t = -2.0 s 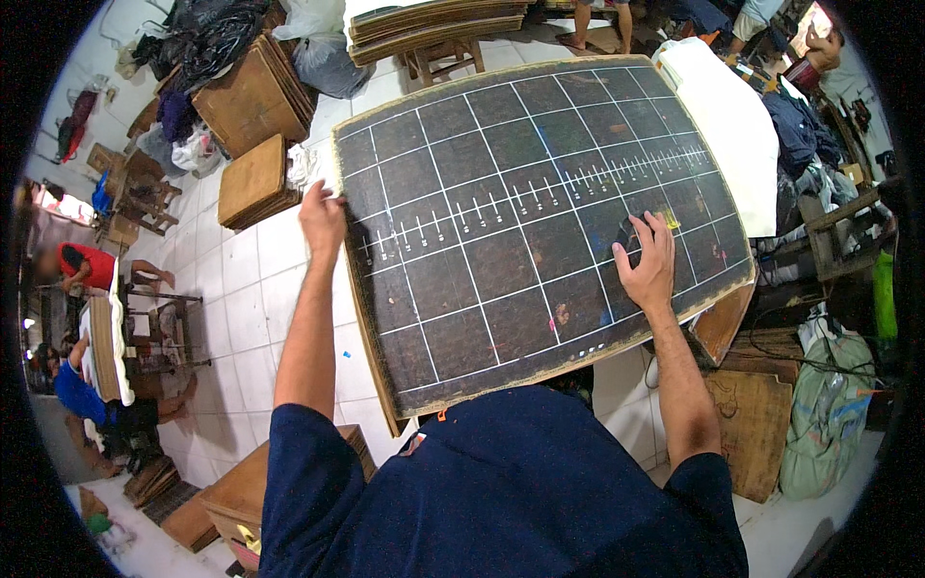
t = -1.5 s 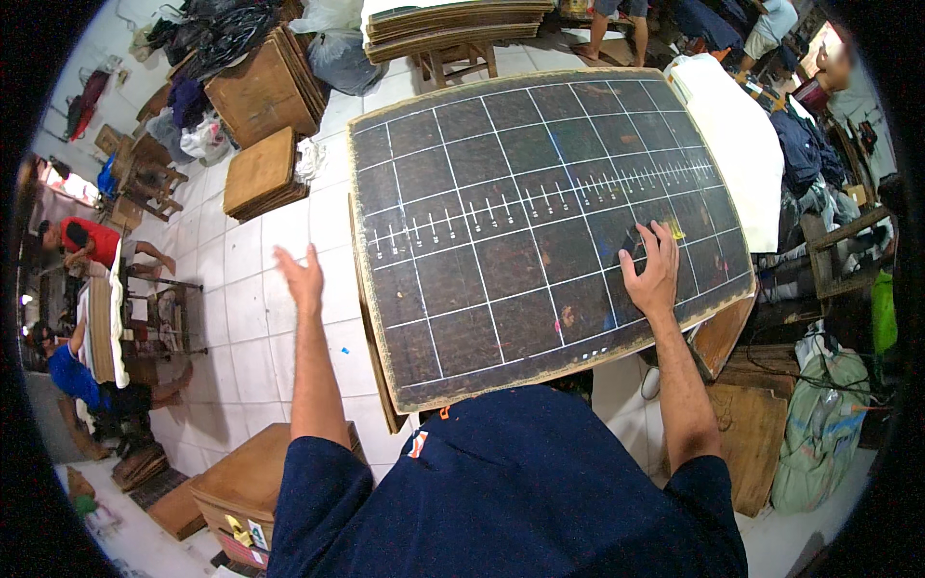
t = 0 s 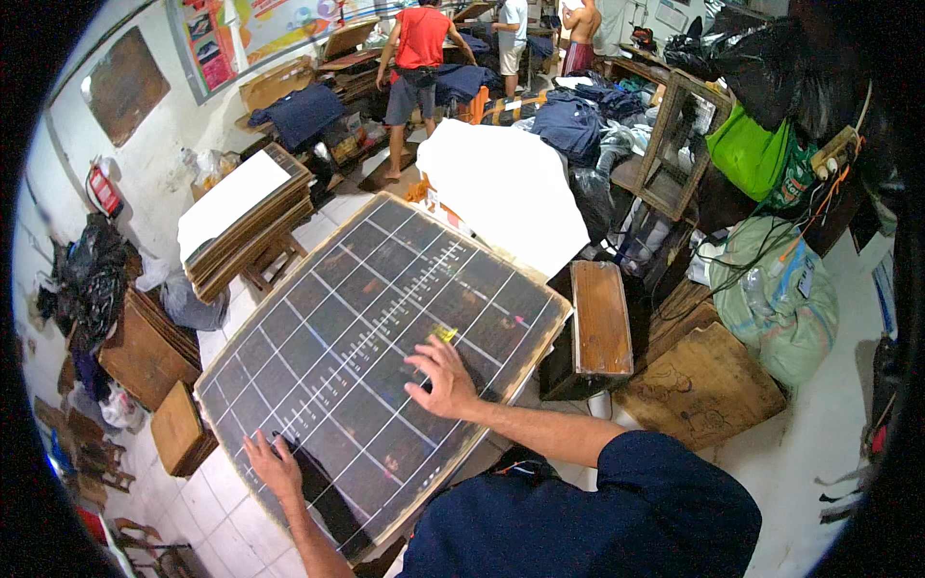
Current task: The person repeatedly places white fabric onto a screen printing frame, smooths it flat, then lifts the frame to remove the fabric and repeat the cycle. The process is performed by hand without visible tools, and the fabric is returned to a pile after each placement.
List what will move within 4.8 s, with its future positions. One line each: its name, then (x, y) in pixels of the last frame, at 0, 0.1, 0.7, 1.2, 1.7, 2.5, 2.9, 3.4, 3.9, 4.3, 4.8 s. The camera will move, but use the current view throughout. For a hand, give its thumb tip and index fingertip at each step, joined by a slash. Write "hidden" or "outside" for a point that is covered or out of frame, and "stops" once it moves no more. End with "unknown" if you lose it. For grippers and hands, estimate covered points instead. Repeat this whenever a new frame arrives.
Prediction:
white fabric panel: (502, 188) (502, 188) (502, 188) (509, 192) (507, 195) (508, 194) (513, 179) (510, 181) (493, 171) (456, 127) (449, 263)
left hand: (273, 441)/(255, 431) (309, 427)/(284, 419) (488, 352)/(457, 327) unknown
right hand: (410, 385)/(412, 358) (413, 385)/(411, 361) (566, 285)/(562, 277) (537, 274)/(533, 273) (533, 268)/(528, 265) (536, 266)/(538, 267) (558, 215)/(553, 211) (567, 197)/(562, 197) (587, 141)/(578, 144) (608, 156)/(597, 147) (531, 278)/(480, 317)

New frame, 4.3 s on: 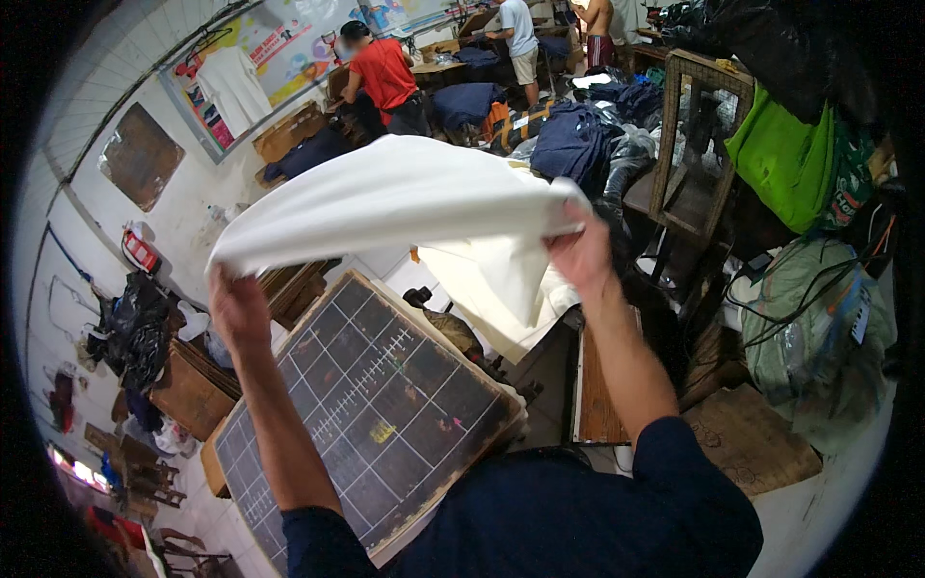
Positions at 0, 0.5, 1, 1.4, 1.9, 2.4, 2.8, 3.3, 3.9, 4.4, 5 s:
white fabric panel: (397, 195) (376, 366) (341, 473) (341, 496) (348, 507) (343, 506) (294, 519) (214, 344) (309, 399) (300, 407) (261, 378)
left hand: (212, 261)/(224, 240) (355, 435)/(354, 422) outside/(259, 540) outside/(277, 573) outside outside (175, 568)/(183, 562) (99, 458)/(101, 445) (251, 510)/(260, 514) (241, 492)/(252, 495) (189, 444)/(200, 444)
right hand: (572, 206)/(556, 197) (455, 387)/(401, 426) (424, 326)/(407, 327) (461, 404)/(454, 399) (499, 381)/(508, 371) (490, 375)/(491, 369) (487, 254)/(463, 241) (345, 120)/(335, 112) (441, 320)/(442, 319) (426, 294)/(427, 293) (388, 237)/(390, 238)

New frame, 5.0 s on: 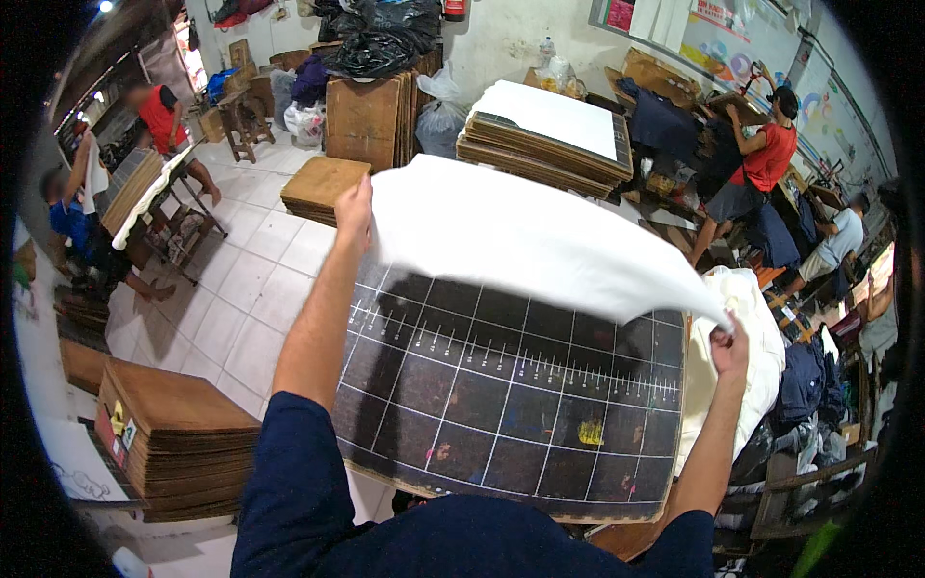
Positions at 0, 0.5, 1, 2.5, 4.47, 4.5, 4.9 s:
white fabric panel: (528, 238) (527, 300) (534, 321) (518, 364) (509, 378) (508, 378) (506, 369)
left hand: (366, 178)/(376, 191) (363, 279)/(357, 275) (362, 323)/(357, 312) (329, 424)/(320, 395) (305, 436)/(274, 426) (305, 437)/(274, 429) (310, 428)/(278, 418)
right hand: (730, 312)/(728, 313) (685, 354)/(684, 363) (706, 396)/(700, 405) (691, 472)/(685, 473) (680, 484)/(672, 490) (680, 484)/(671, 491) (688, 470)/(680, 484)

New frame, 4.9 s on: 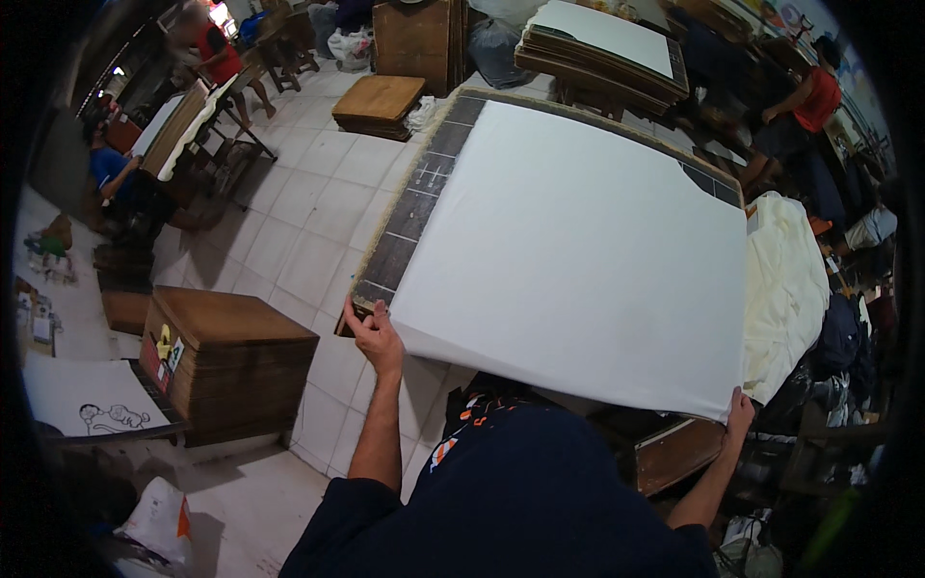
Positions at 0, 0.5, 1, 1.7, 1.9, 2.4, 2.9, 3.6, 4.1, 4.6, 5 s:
white fabric panel: (575, 253) (580, 249) (595, 265) (589, 277) (590, 274) (596, 271) (589, 251) stops
left hand: (379, 300)/(344, 295) (403, 328)/(402, 329) (461, 354)/(469, 350) (500, 364)/(511, 363) (496, 362)/(506, 361) (492, 367)/(493, 367) (500, 392)/(498, 392) (548, 315)/(524, 273) (559, 320)/(531, 281) (568, 313)/(541, 277) (570, 306)/(543, 270)
right hand: (738, 386)/(730, 402) (739, 408)/(730, 411) (707, 407)/(698, 408) (594, 389)/(579, 388) (563, 368)/(547, 364) (631, 375)/(627, 378) (697, 415)/(686, 414) (705, 306)/(723, 290) (637, 171)/(652, 151) (719, 230)/(737, 214) (722, 279)/(741, 263)

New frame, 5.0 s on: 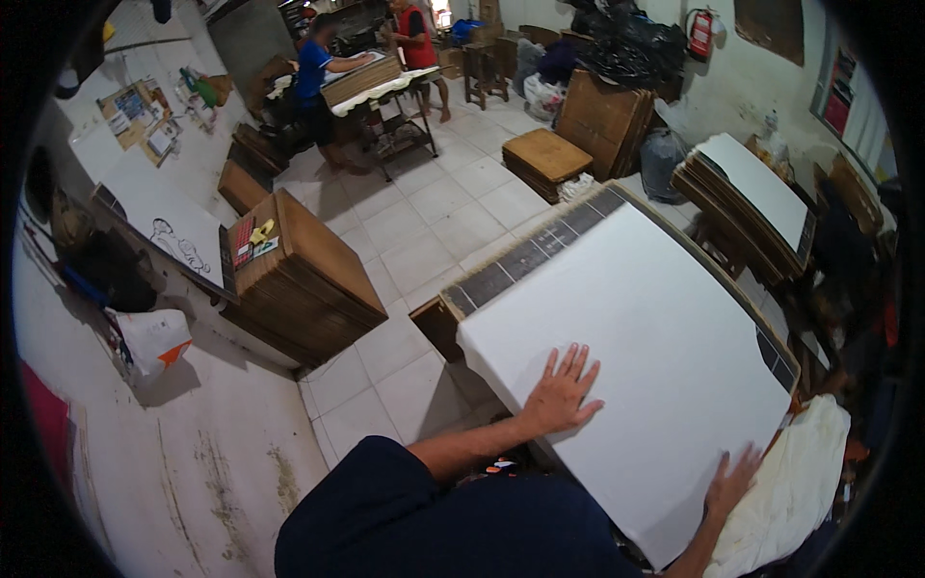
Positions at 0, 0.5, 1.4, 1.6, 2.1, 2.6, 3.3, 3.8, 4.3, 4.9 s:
black gridded board with faded lettering: (423, 314) (423, 314) (473, 269) (463, 254) (397, 208) (508, 191) (631, 231) (743, 188) (889, 324) (738, 370)
left hand: (600, 399)/(596, 358) (537, 350)/(538, 323) (426, 305)/(429, 299) (429, 273)/(430, 268) (409, 255)/(413, 232) (393, 230)/(392, 234) (463, 170)/(465, 184) (442, 30)/(448, 29) (576, 206)/(579, 167) (548, 328)/(548, 323)
right hand: (740, 453)/(765, 446) (717, 464)/(746, 468) (674, 490)/(698, 507) (660, 420)/(686, 416) (434, 223)/(439, 231) (698, 387)/(694, 351) outside unknown

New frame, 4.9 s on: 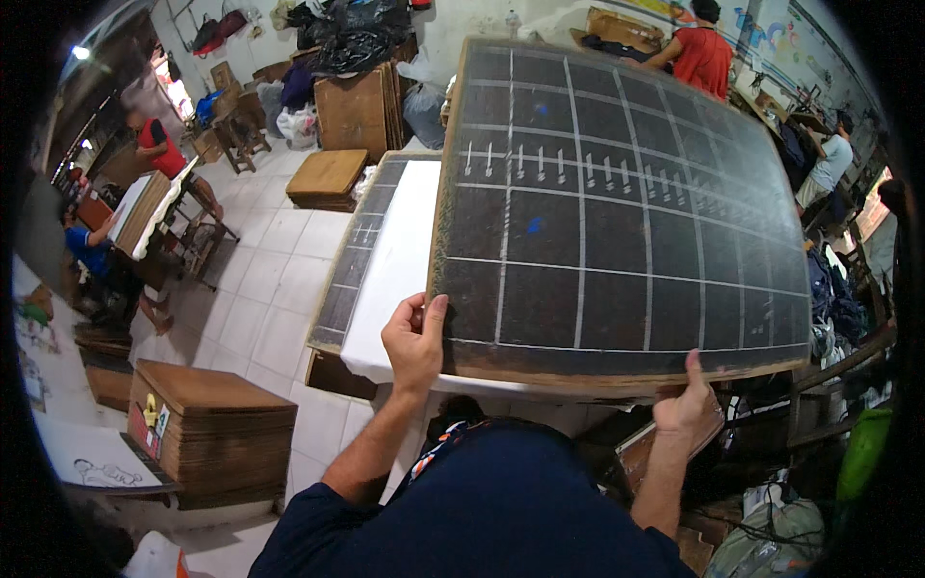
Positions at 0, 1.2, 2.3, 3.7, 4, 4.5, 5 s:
black gridded board with faded lettering: (622, 210) (529, 283) (525, 295) (477, 283) (477, 283) (477, 283) hidden
white fabric panel: (717, 250) (717, 250) (717, 250) (745, 274) (776, 274) (732, 309) (587, 298)
left hand: (438, 302)/(434, 299) (347, 324)/(332, 318) (332, 314)/(328, 313) (585, 336)/(575, 304) (630, 317)/(629, 280) (723, 332)/(732, 282) (349, 276)/(331, 249)
right hand: (696, 350)/(690, 339) (686, 343)/(707, 341) (684, 353)/(705, 350) (759, 313)/(756, 315) (761, 278)/(758, 273) (806, 311)/(809, 285) unknown

